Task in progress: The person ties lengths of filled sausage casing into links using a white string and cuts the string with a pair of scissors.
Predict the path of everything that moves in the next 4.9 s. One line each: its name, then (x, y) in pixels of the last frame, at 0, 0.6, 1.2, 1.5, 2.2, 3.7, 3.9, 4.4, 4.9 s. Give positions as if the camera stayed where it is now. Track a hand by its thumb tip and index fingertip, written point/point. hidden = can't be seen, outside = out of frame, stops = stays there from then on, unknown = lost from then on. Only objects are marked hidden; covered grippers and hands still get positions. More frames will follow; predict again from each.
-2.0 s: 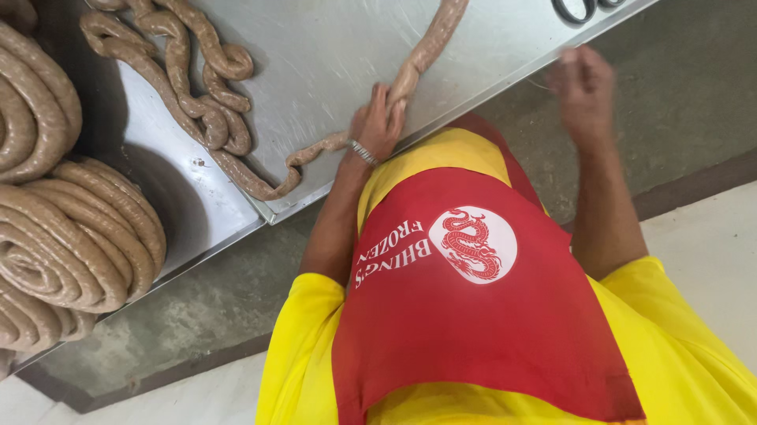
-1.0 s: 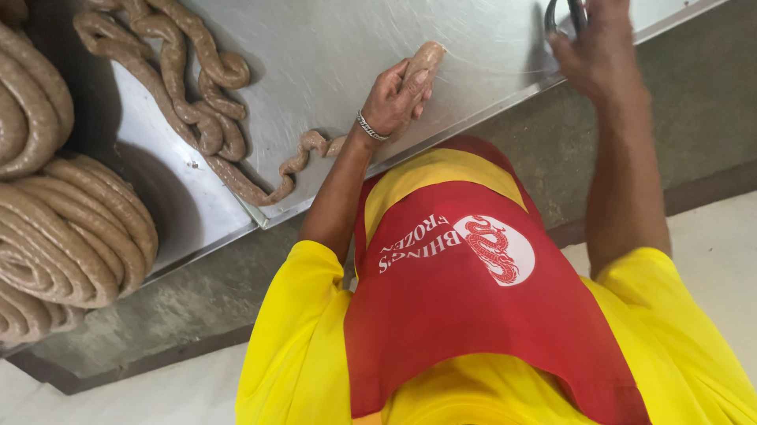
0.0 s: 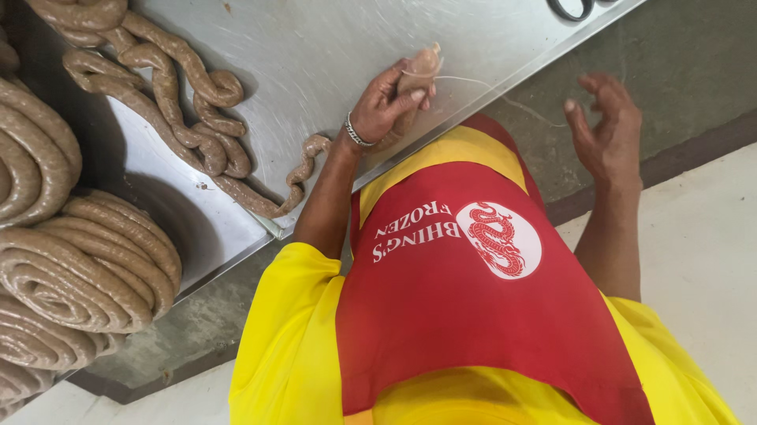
long filled sausage casing: (315, 145) (312, 141) (301, 146) (299, 144) (298, 147) (308, 147) (316, 143) (306, 144) (306, 149)
white string: (497, 92) (450, 105) (455, 119) (446, 124) hidden (521, 96) (586, 112) (480, 96) (518, 104)
left hand: (420, 94)/(430, 71) (427, 127)/(432, 104) (443, 131)/(454, 109) (433, 125)/(446, 125) (424, 124)/(437, 118) (421, 91)/(434, 87) (464, 97)/(475, 81) (463, 102)/(469, 72) (438, 98)/(449, 104)
right hand: (567, 104)/(574, 79) (451, 119)/(437, 87) (455, 106)/(456, 92) (455, 140)/(445, 113) unknown

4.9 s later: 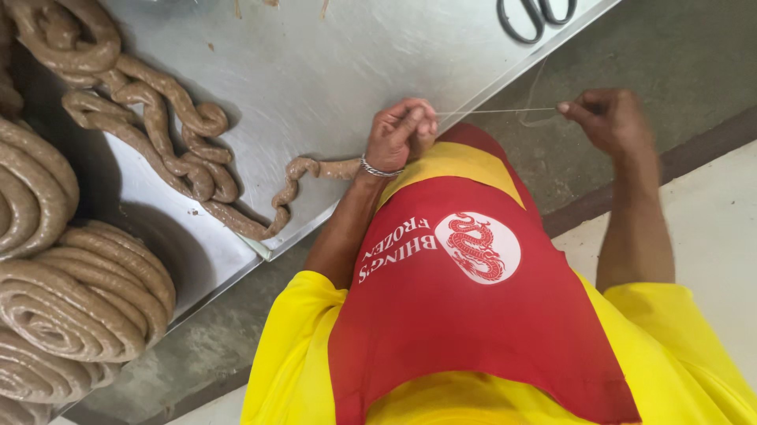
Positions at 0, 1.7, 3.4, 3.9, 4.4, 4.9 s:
long filled sausage casing: (303, 165) (308, 152) (330, 144) (318, 138) (315, 149) (322, 130)
white string: (503, 111) (447, 54) hidden (576, 70) (632, 30) hidden
left hand: (426, 111)/(437, 115) (409, 83)/(417, 88) (400, 76)/(409, 91) (400, 73)/(411, 93) (361, 62)/(394, 76) (391, 78)/(394, 89)
right hand: (557, 127)/(556, 135) (444, 41)/(450, 43) (413, 39)/(389, 23) (653, 54)/(628, 58) (591, 119)/(601, 135) (415, 92)/(381, 76)

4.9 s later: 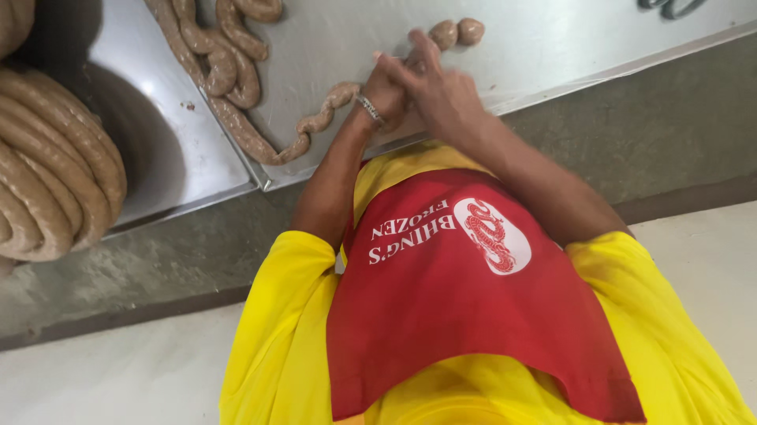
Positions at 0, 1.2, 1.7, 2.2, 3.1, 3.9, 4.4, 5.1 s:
long filled sausage casing: (338, 94) (343, 110) (344, 106) (313, 140) (337, 138) (298, 167) (323, 151) (289, 159)
white string: hidden (522, 99) (458, 91) (529, 163) (454, 101) (618, 171) (577, 170) (511, 168)
left hand: (428, 64)/(424, 76) (437, 99)/(418, 58) (437, 73)/(433, 99) (420, 74)/(431, 94) (434, 78)/(430, 106) (412, 66)/(438, 80) (423, 79)/(422, 94) (411, 95)/(420, 104)
right hand: (440, 87)/(415, 59) (628, 64)/(645, 53) (512, 133)/(498, 121) (575, 209)/(561, 206) (475, 147)/(476, 109) (567, 190)/(563, 204) (430, 110)/(388, 79) (566, 212)/(560, 221)

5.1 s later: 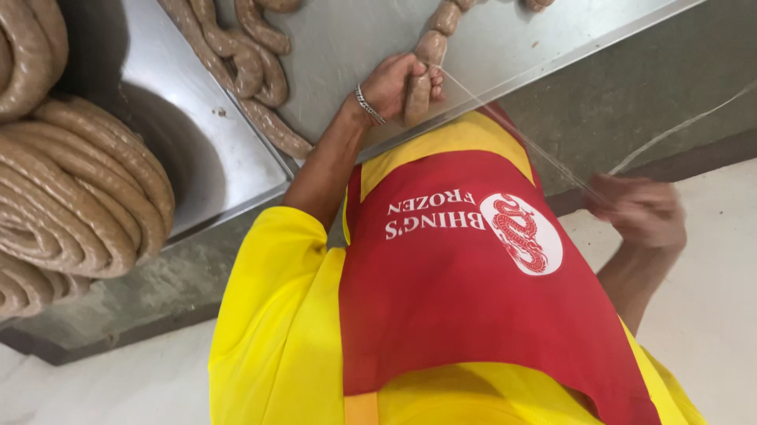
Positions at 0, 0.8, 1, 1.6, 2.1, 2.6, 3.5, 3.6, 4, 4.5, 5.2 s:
long filled sausage casing: (298, 146) (342, 128) (341, 125) (336, 130) (354, 126) (358, 122) (352, 121) (352, 127) (359, 112) (365, 114) (353, 118)
white string: (532, 148) (492, 97) (481, 83) (544, 144) (480, 75) (618, 81) (575, 114) (590, 118) (566, 111) (516, 99) (545, 125)
left hand: (422, 74)/(432, 83) (430, 71)/(435, 83) (438, 68)/(446, 79) (428, 58)/(425, 69) (448, 76)/(458, 82) (445, 40)/(466, 56) (443, 75)/(453, 65) (444, 82)/(457, 64) (452, 80)/(455, 60) (465, 44)/(469, 49) (434, 58)/(439, 58)
right hand: (594, 195)/(587, 205) (449, 78)/(414, 49) (538, 105)/(523, 95) (590, 171)/(608, 187) (519, 31)/outside (503, 134)/(458, 115) (674, 151)/(675, 164) (736, 123)/(727, 115) (460, 47)/outside (570, 126)/(570, 85) (633, 154)/(642, 169)

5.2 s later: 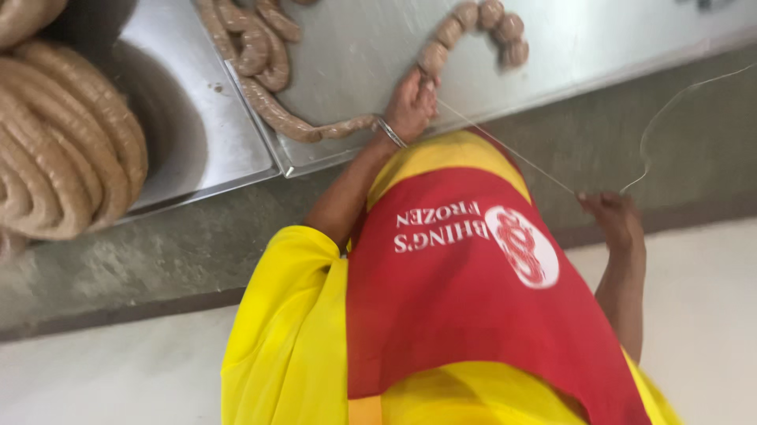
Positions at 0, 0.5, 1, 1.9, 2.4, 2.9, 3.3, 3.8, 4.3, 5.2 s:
long filled sausage casing: (350, 126) (309, 129) (343, 95) (359, 64) (400, 92) (417, 94) (417, 90) (451, 90) (462, 88) (356, 93)
white string: (526, 161) (440, 99) (440, 99) hidden hidden hidden hidden hidden hidden hidden
left hand: (435, 83)/(439, 85) (385, 143)/(361, 105) (418, 89)/(408, 72) (257, 52)/(197, 26) unknown
right hand: (595, 198)/(602, 212) (595, 82)/(615, 66) outside (308, 108)/(288, 68) (436, 99)/(423, 87) (420, 115)/(419, 86) (423, 113)/(423, 73) (334, 69)/(331, 31) (337, 79)/(350, 78) (335, 69)/(344, 57)

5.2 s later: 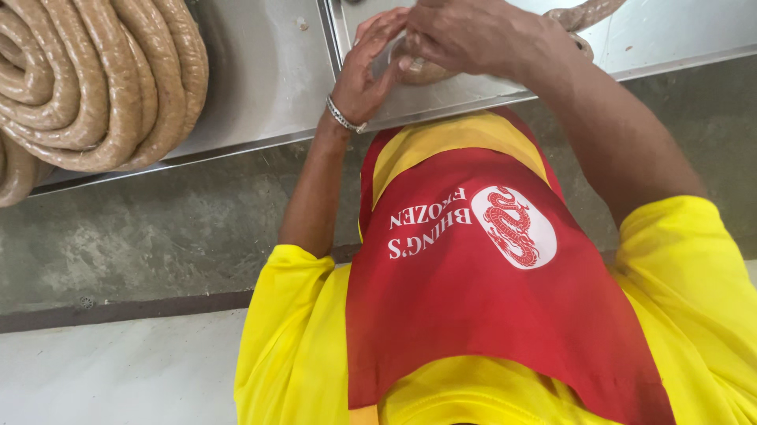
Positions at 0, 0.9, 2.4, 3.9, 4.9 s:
long filled sausage casing: (432, 71) (499, 60) (476, 90) (409, 94) (417, 129)
left hand: (409, 61)/(404, 20) outside (260, 58)/(285, 64) (403, 90)/(369, 92) (409, 162)/(377, 155)
right hand: (416, 45)/(424, 34) (504, 75)/(510, 61) (376, 118)/(383, 103) (429, 91)/(436, 74) (515, 143)/(542, 117)

